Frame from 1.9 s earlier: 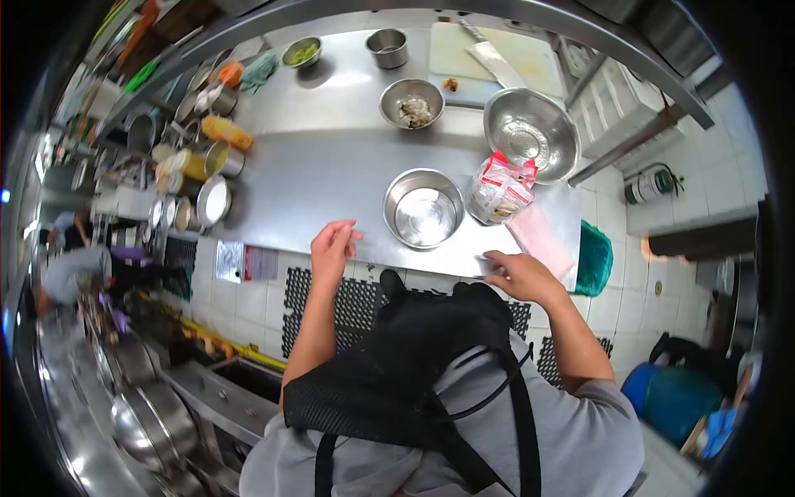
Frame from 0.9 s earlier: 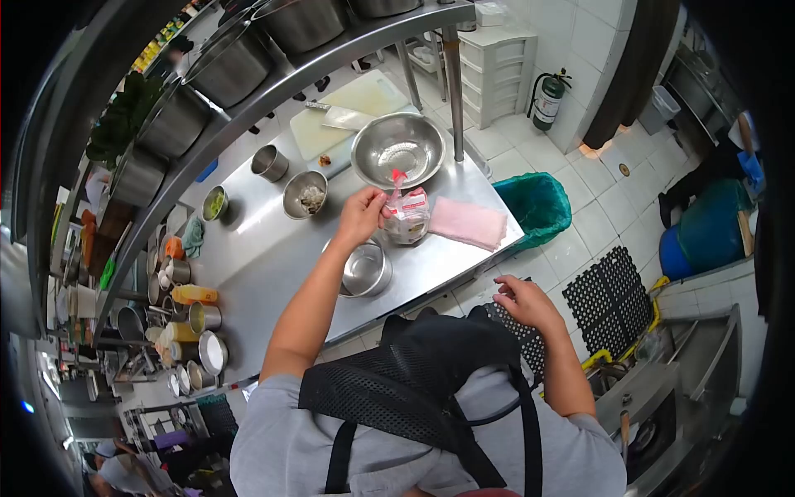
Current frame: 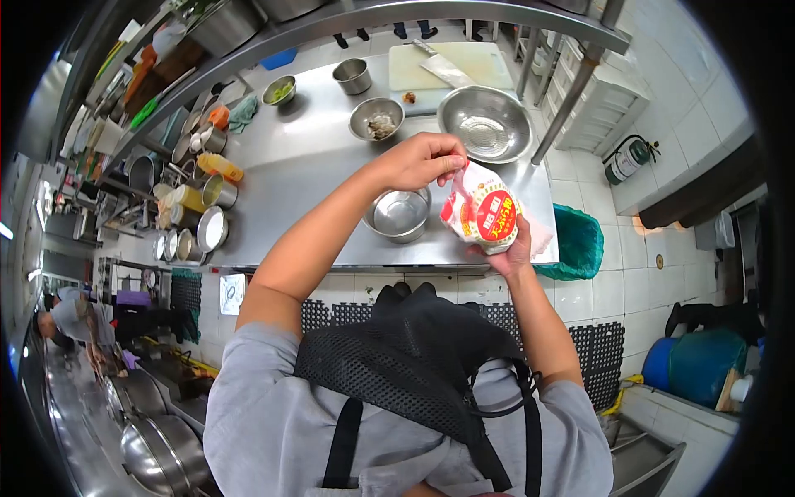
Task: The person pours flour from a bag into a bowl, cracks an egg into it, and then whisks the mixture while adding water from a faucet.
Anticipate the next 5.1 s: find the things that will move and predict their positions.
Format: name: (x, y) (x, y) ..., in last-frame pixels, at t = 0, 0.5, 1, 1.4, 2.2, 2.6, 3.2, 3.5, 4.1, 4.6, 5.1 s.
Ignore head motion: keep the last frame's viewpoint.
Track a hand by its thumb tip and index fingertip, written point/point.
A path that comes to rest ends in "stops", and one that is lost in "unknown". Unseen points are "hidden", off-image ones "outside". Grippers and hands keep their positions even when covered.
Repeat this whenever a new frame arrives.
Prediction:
red and white flour bag: (482, 207) (453, 181) (430, 183) (419, 179) (408, 178) (410, 179) (412, 175) (412, 174) (406, 172) (402, 171) (404, 163)
left hand: (464, 160)/(460, 169) (413, 175)/(406, 156) (385, 184)/(392, 163) (393, 184)/(394, 166) (382, 189)/(388, 175) (393, 185)/(394, 174) (387, 190)/(392, 179) (393, 187)/(395, 176) (385, 188)/(388, 174) (380, 189)/(390, 177) (372, 180)/(381, 164)
right hand: (523, 209)/(487, 197) (474, 183)/(484, 164) (437, 187)/(456, 151) (416, 178)/(422, 153) (404, 172)/(405, 147) (407, 176)/(404, 153) (407, 169)/(403, 145) (406, 169)/(402, 145) (400, 166)/(399, 143) (399, 167)/(392, 144) (397, 154)/(394, 130)

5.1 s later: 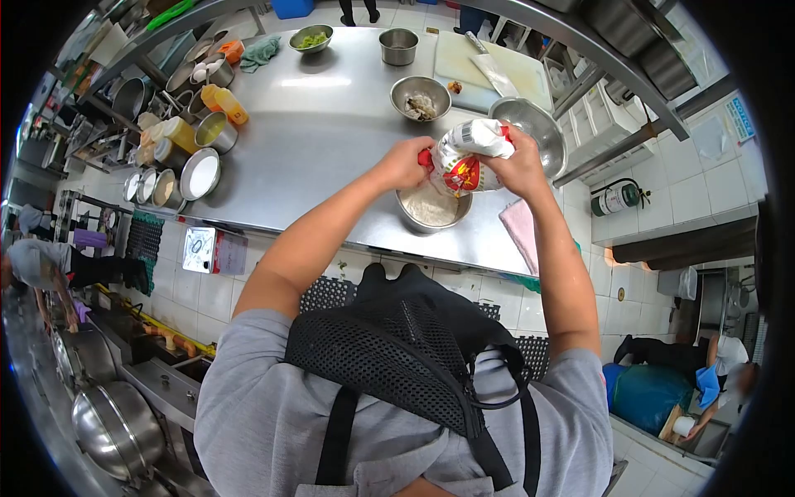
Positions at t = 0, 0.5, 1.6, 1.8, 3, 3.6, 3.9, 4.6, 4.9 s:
red and white flour bag: (470, 158) (468, 160) (490, 193) (488, 192) (491, 194) (498, 190) (489, 184) stops
deep steel mixing bowl: (434, 200) (434, 200) (434, 200) (434, 200) (434, 200) (434, 200) (434, 200) (420, 183) (423, 192)
left hand: (423, 163)/(436, 150) (418, 164)/(429, 152) (472, 157)/(486, 145) (479, 154)/(492, 142) (497, 155)/(503, 145) (509, 168)/(512, 155) (486, 145)/(478, 138) (401, 162)/(390, 175) (406, 149)/(389, 160)
right hand: (478, 151)/(481, 125) (477, 156)/(481, 133) (513, 203)/(505, 191) (509, 206)/(499, 196) (506, 218)/(468, 228) (504, 249)/(499, 247) (500, 245)/(494, 243) (499, 239)/(493, 240) (494, 237)/(490, 236)

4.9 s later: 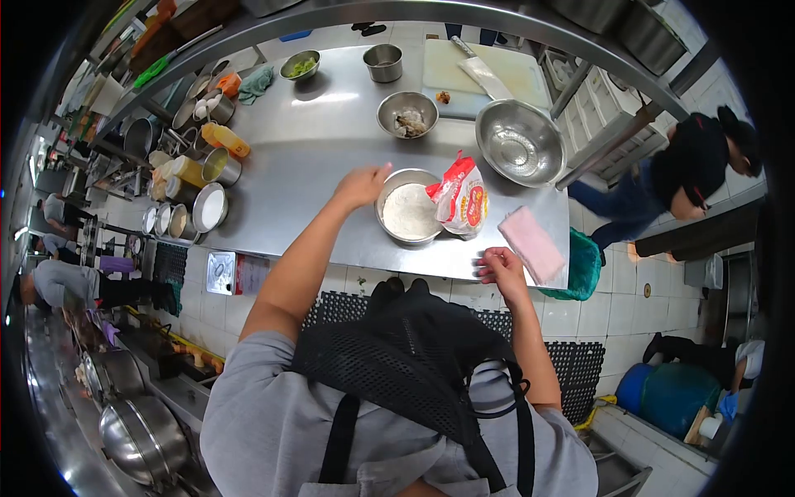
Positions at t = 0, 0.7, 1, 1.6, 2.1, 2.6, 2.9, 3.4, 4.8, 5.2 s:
red and white flour bag: (461, 198) (472, 210) (489, 207) (469, 190) (459, 189) (462, 184) (470, 188) (470, 179) (475, 192) (468, 191)
left hand: (391, 170)/(378, 183) (488, 178)/(478, 177) (495, 161)/(499, 160) (409, 172)/(414, 166) (397, 178)/(402, 173) (400, 176)/(405, 170) (409, 183)/(412, 173) (410, 167)/(415, 161) (410, 187)/(413, 180) (404, 182)/(409, 175)
right hand: (488, 251)/(485, 250) (488, 255)/(487, 253) (508, 231)/(483, 214) (498, 202)/(504, 182) (486, 195)/(493, 170) (493, 186)/(501, 166) (500, 188)/(503, 168) (499, 179)/(504, 161) (506, 188)/(508, 175) (502, 188)/(503, 175)

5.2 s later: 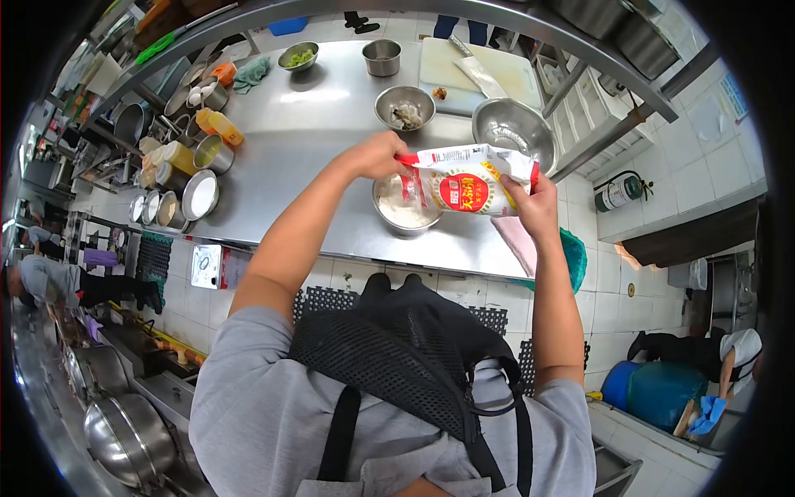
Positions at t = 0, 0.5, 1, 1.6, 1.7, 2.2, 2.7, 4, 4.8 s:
red and white flour bag: (468, 180) (456, 175) (472, 200) (487, 209) (490, 211) (508, 224) (514, 231) (515, 389) (499, 332)
left hand: (405, 170)/(410, 163) (399, 149)/(400, 143) (466, 159)/(464, 154) (497, 184)/(498, 175) (503, 190)/(503, 181) (538, 205)/(546, 192) (439, 153)/(438, 149) (416, 305)/(410, 304) (394, 208)/(393, 225)
right hand: (503, 177)/(503, 165) (491, 181)/(491, 171) (492, 229)/(484, 221) (509, 232)/(526, 217) (509, 232)/(528, 213) (536, 220)/(540, 216) (544, 234)/(545, 231) (533, 389)/(533, 392) (523, 339)/(524, 341)

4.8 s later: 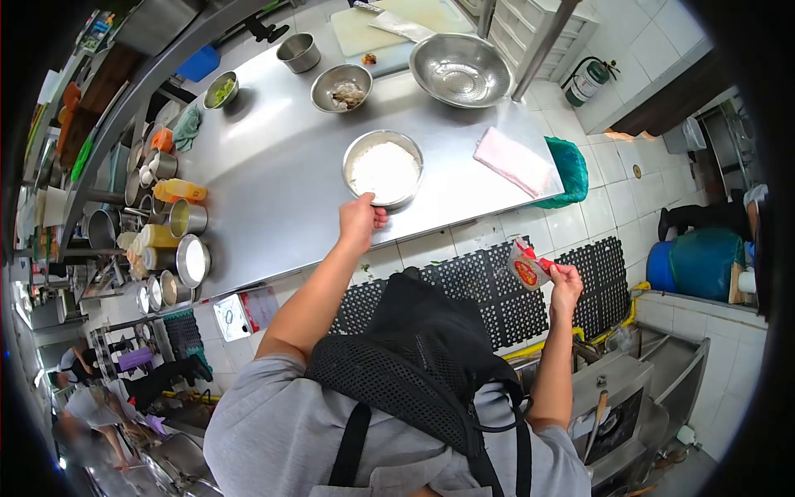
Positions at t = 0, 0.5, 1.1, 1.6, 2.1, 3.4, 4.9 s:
red and white flour bag: (527, 265) (518, 271) (522, 295) (515, 284) (505, 276) (441, 303) (419, 312)
deep steel mixing bowl: (383, 169) (391, 171) (391, 172) (384, 202) (334, 217) (300, 200) (348, 192)
left hand: (373, 189)/(378, 206) (380, 191)/(384, 207) (385, 193)/(385, 211) (360, 222)/(362, 222) (327, 243)/(330, 241) (281, 217)/(285, 224) (402, 322)/(398, 315)
right hand: (553, 262)/(555, 265) (547, 268)/(548, 270) (549, 292)/(550, 295) (539, 275)/(541, 278) (527, 264)/(530, 265) (468, 300)/(471, 303) (406, 314)/(409, 314)

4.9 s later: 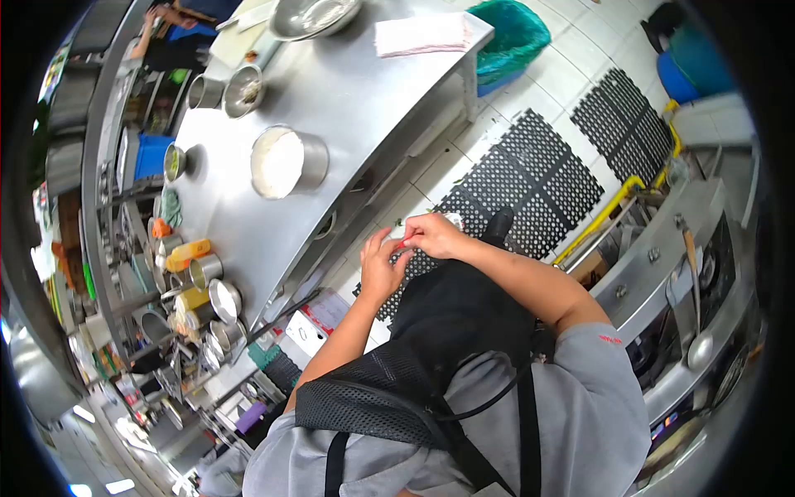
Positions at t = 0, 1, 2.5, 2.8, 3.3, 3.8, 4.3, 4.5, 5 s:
red and white flour bag: (420, 230) (439, 240) (441, 162) (461, 139) (476, 137) (475, 138) (473, 139) (464, 137) (464, 137)
left hand: (408, 250)/(400, 245) (427, 238)/(427, 237) (419, 207)/(408, 195) (420, 211)/(411, 203) (418, 221)/(411, 214) (418, 231)/(412, 227) (417, 222)/(411, 219) (419, 198)/(412, 196) (387, 226)/(384, 223)
right hand: (407, 240)/(410, 238) (447, 113)/(445, 117) (440, 158)/(437, 159) (455, 142)/(449, 132) (473, 125)/(492, 115) (456, 140)/(463, 130) (479, 127)/(483, 121) (484, 121)/(485, 115) (464, 84)/(466, 80)

